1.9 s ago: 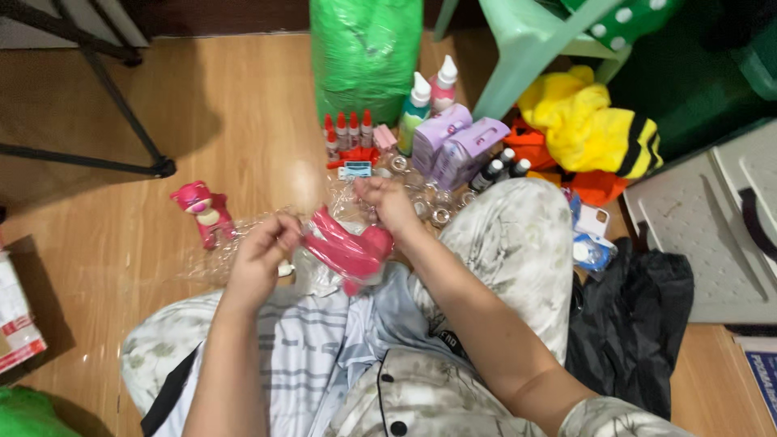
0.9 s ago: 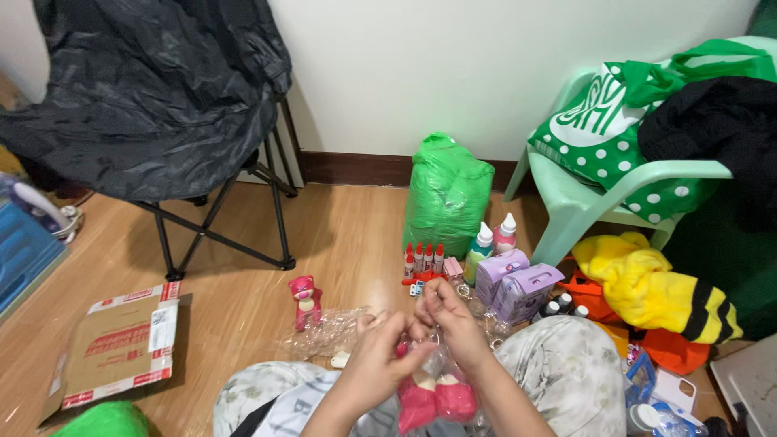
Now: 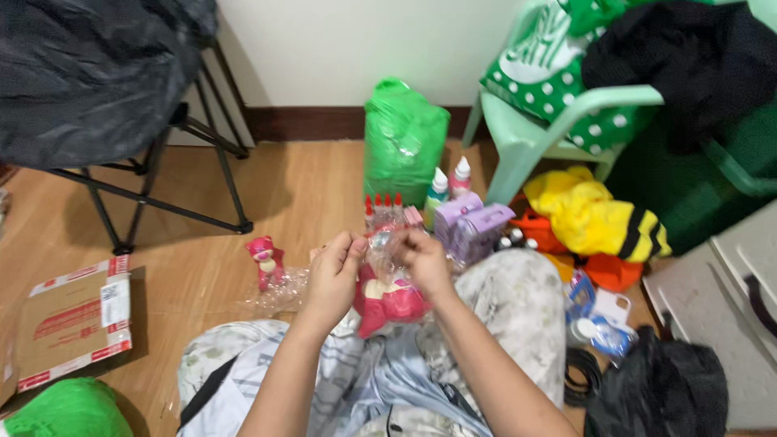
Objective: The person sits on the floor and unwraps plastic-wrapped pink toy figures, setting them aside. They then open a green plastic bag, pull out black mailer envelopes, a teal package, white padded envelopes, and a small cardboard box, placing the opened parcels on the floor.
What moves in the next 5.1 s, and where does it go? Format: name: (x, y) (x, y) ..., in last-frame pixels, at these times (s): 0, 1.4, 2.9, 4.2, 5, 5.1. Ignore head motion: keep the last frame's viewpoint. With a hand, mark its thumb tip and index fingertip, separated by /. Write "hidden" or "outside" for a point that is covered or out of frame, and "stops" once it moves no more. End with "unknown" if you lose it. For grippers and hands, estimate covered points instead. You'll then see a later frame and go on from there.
pink bear figure: (388, 301) (357, 309) (364, 330) (389, 344) (368, 318) (362, 317)
clear plastic wrapper: (386, 273) (353, 301) (351, 320) (377, 327) (360, 317) (359, 315)
left hand: (367, 242)/(365, 255) (334, 304)/(330, 288) (336, 298)/(335, 293) (366, 320)/(375, 318) (350, 304)/(337, 300) (339, 307)/(328, 302)
right hand: (394, 250)/(389, 240) (378, 290)/(376, 276) (368, 283)/(372, 282) (392, 275)/(395, 266) (390, 274)/(382, 292) (388, 272)/(383, 290)

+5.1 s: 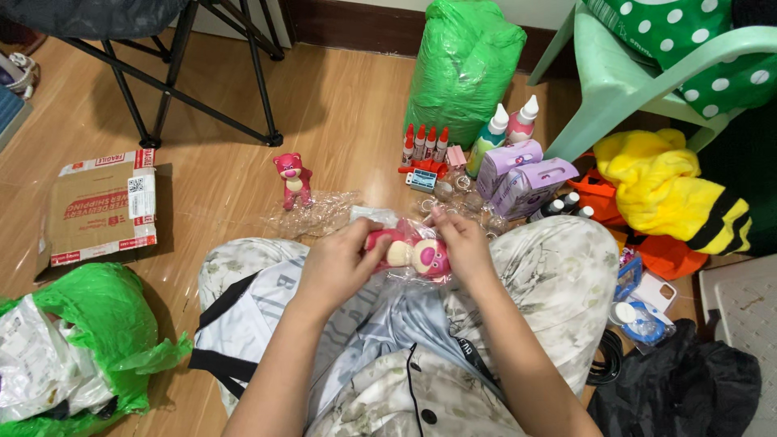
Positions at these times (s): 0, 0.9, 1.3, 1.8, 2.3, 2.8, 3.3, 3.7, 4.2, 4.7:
pink bear figure: (409, 254) (392, 225) (401, 246) (365, 204) (376, 217) (390, 233) (238, 167) (256, 190) (254, 184) (254, 184)
clear plastic wrapper: (419, 252) (440, 218) (435, 247) (396, 273) (396, 273) (396, 273) (396, 273) (372, 234) (396, 231) (416, 242)
clear plastic wrapper: (313, 215) (313, 215) (313, 215) (313, 215) (313, 215) (313, 215) (313, 215) (313, 215) (313, 215) (338, 218)
white plastic mailer: (371, 220) (371, 220) (371, 220) (371, 220) (371, 220) (371, 220) (371, 220) (371, 220) (371, 220) (374, 244)
left hand: (392, 240)/(379, 233) (363, 233)/(363, 236) (375, 232)/(384, 233) (334, 205)/(344, 213) (353, 228)/(368, 221) (373, 246)/(377, 249) (241, 189)/(232, 209) (256, 195)/(254, 205) (273, 192)/(261, 183) (320, 206)/(307, 180)
right hand: (441, 211)/(430, 229) (466, 193)/(478, 207) (431, 222)/(436, 204) (404, 230)/(413, 180) (386, 227)/(389, 185) (394, 222)/(392, 199) (413, 206)/(416, 188) (411, 222)/(418, 215) (445, 197)/(436, 207) (418, 232)/(448, 220)

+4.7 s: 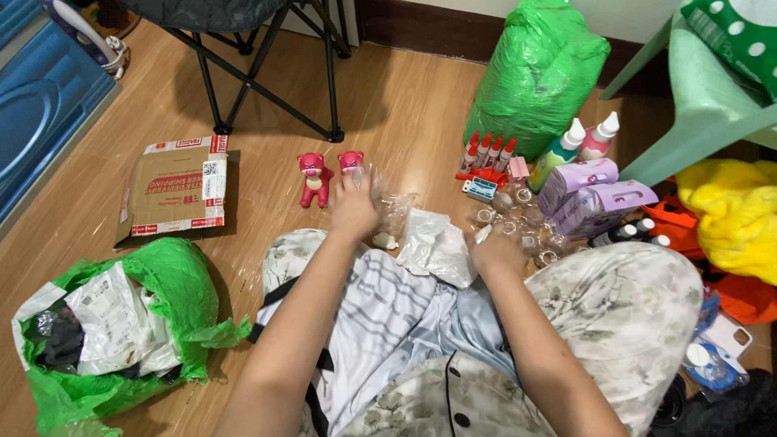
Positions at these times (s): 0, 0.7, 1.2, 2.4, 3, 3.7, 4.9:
pink bear figure: (313, 178) (313, 178) (313, 178) (313, 178) (313, 178) (313, 178) (476, 159)
pink bear figure: (351, 165) (351, 165) (351, 165) (351, 165) (351, 165) (351, 165) (498, 182)
clear plastic wrapper: (476, 249) (507, 201) (456, 268) (6, 296) hidden hidden hidden
clear plastic wrapper: (391, 215) (424, 189) (436, 256) (26, 288) hidden hidden hidden
white plastic mailer: (435, 246) (482, 223) (454, 253) (11, 285) (45, 306) (83, 328) hidden
torn green bag of wrappers: (115, 328) (115, 328) (115, 328) (119, 335) (157, 325) (96, 334) hidden
left hand: (376, 201)/(366, 175) (409, 222)/(389, 191) (436, 257)/(434, 253) (65, 297)/(2, 304) (217, 284)/(207, 268) (181, 264)/(151, 253) (522, 184)/(497, 154)
right hand: (470, 237)/(502, 228) (475, 231)/(483, 225) (470, 227)/(473, 247) (154, 301)/(182, 276) (192, 305)/(203, 302) (252, 300)/(238, 288) (428, 286)/(430, 277)

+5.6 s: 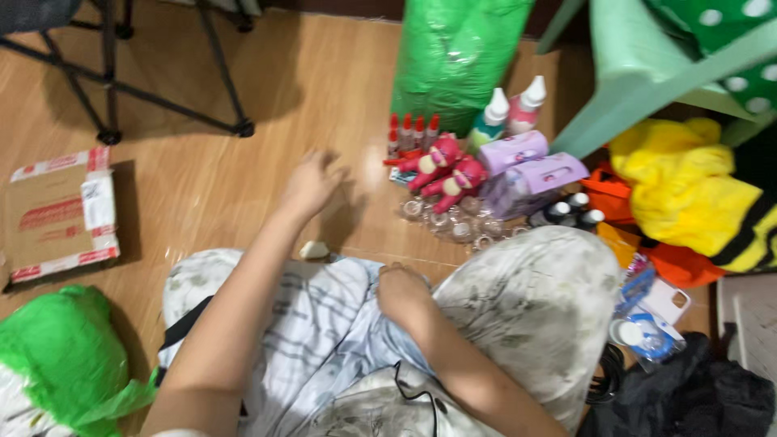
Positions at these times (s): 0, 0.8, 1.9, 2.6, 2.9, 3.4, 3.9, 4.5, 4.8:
pink bear figure: (431, 161) (431, 161) (431, 161) (431, 161) (431, 161) (431, 161) (446, 162) (442, 136) (442, 130)
pink bear figure: (456, 182) (456, 182) (456, 182) (456, 182) (456, 182) (456, 182) (471, 183) (465, 158) (466, 155)
sealed green plastic parcel: (459, 61) (459, 61) (451, 32) (265, 69) (264, 115) stops
small white cutter: (314, 250) (343, 213) (334, 176) (288, 141) (318, 149) (393, 177) (408, 165) (409, 136) hidden
green pump bottle: (488, 121) (488, 121) (488, 121) (488, 121) (488, 121) (488, 121) (488, 121) (495, 93) (494, 88)
pink pump bottle: (524, 108) (524, 108) (524, 108) (524, 108) (524, 108) (524, 108) (524, 108) (533, 81) (533, 78)
purple pack: (511, 153) (511, 153) (511, 153) (511, 153) (511, 153) (511, 153) (511, 153) (521, 121) (520, 118)
purple pack: (534, 183) (534, 183) (534, 183) (534, 183) (534, 183) (534, 183) (547, 173) (536, 160) (533, 156)
bunch of red-capped glue bottles: (412, 135) (412, 135) (412, 135) (412, 135) (412, 135) (412, 135) (428, 135) (427, 112) (427, 104)
bunch of clear wrapped tape rolls: (452, 221) (452, 221) (452, 221) (452, 221) (452, 221) (452, 221) (446, 211) (442, 193) (444, 195)
small blue staple box: (401, 176) (401, 176) (401, 176) (401, 176) (401, 176) (401, 176) (421, 176) (423, 153) (423, 148)
left hand: (344, 171)/(335, 156) (344, 220)/(341, 218) (333, 183)/(331, 185) (299, 141)/(295, 140) (329, 146)/(325, 140) (401, 197)/(384, 159) (417, 193)/(401, 141) (423, 157)/(407, 119) (423, 159)/(406, 113)
right hand: (385, 287)/(386, 280) (441, 81)/(511, 45) outside (282, 91)/(294, 80) (358, 134)/(340, 96) (491, 194)/(554, 218) (486, 194)/(542, 199) (476, 172)/(521, 182) (483, 171)/(540, 175)

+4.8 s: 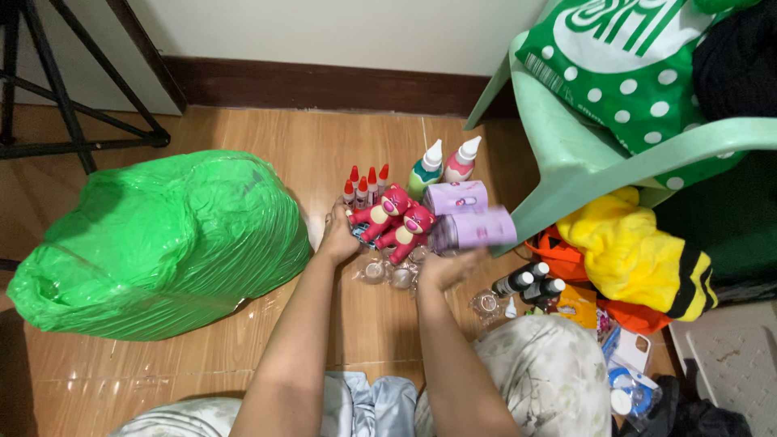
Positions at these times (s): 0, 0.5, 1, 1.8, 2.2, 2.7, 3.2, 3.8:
pink bear figure: (380, 212) (375, 194) (382, 153) (379, 159) stops
pink bear figure: (407, 231) (400, 209) (408, 165) stops
small white cutter: hidden hidden hidden (392, 230) (377, 217) (343, 263) (341, 265) (350, 266)
green pump bottle: (425, 170) (408, 148) (402, 110) (415, 111) stops
pink pump bottle: (461, 161) (449, 139) (439, 95) (442, 81) stops
purple pack: (455, 197) (441, 170) (443, 122) (454, 111) stops
purple pack: (474, 231) (460, 201) (460, 155) (465, 145) stops
red-capped glue bottle: (382, 182) (380, 156) (353, 152) (312, 146) (312, 146) (312, 146) (334, 141) hidden
bunch of red-capped glue bottles: (361, 189) (352, 174) (360, 139) stops
bunch of clear wrapped tape rolls: (391, 272) (381, 283) (381, 283) (405, 211) (441, 219) stops
small blue staple box: (363, 233) (360, 219) (372, 186) stops
left hand: (364, 240)/(339, 195) (367, 236)/(341, 187) (377, 196)/(347, 150) (406, 229)/(363, 211) (393, 218)/(372, 210) (348, 261)/(334, 259) (345, 261)/(332, 261) (353, 267)/(342, 256)
right hand: (426, 244)/(482, 243) (412, 228)/(463, 213) (421, 189)/(465, 158) (405, 241)/(423, 228) (402, 266)/(424, 257) (319, 176)/(314, 156) (335, 153)/(339, 143) (236, 204)/(227, 180)

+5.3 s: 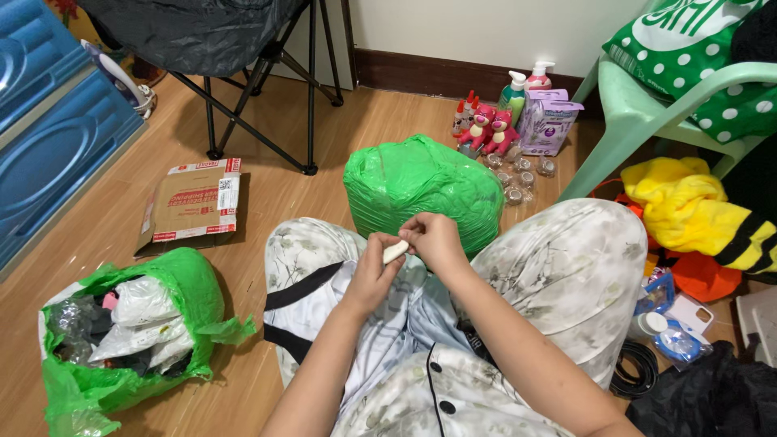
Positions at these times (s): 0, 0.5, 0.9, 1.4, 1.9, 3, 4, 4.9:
sealed green plastic parcel: (422, 192) (422, 192) (421, 199) (427, 207) (421, 204) (426, 204) (448, 197) (438, 207)
small white cutter: (395, 251) (392, 237) (373, 216) (353, 218) hidden (408, 133) (428, 139) (382, 160)
left hand: (400, 256)/(393, 239) (400, 238)/(392, 224) (372, 214)/(371, 215) (352, 213)/(350, 213) (435, 145)/(425, 140) (435, 175)/(421, 142) (434, 173)/(438, 150) (387, 182)/(390, 164)
right hand: (404, 232)/(406, 231) (401, 223)/(398, 211) (414, 222)/(409, 202) (438, 177)/(431, 174) (443, 141)/(449, 144) (440, 177)/(463, 169) (450, 196)/(471, 197) (466, 218)/(465, 192)

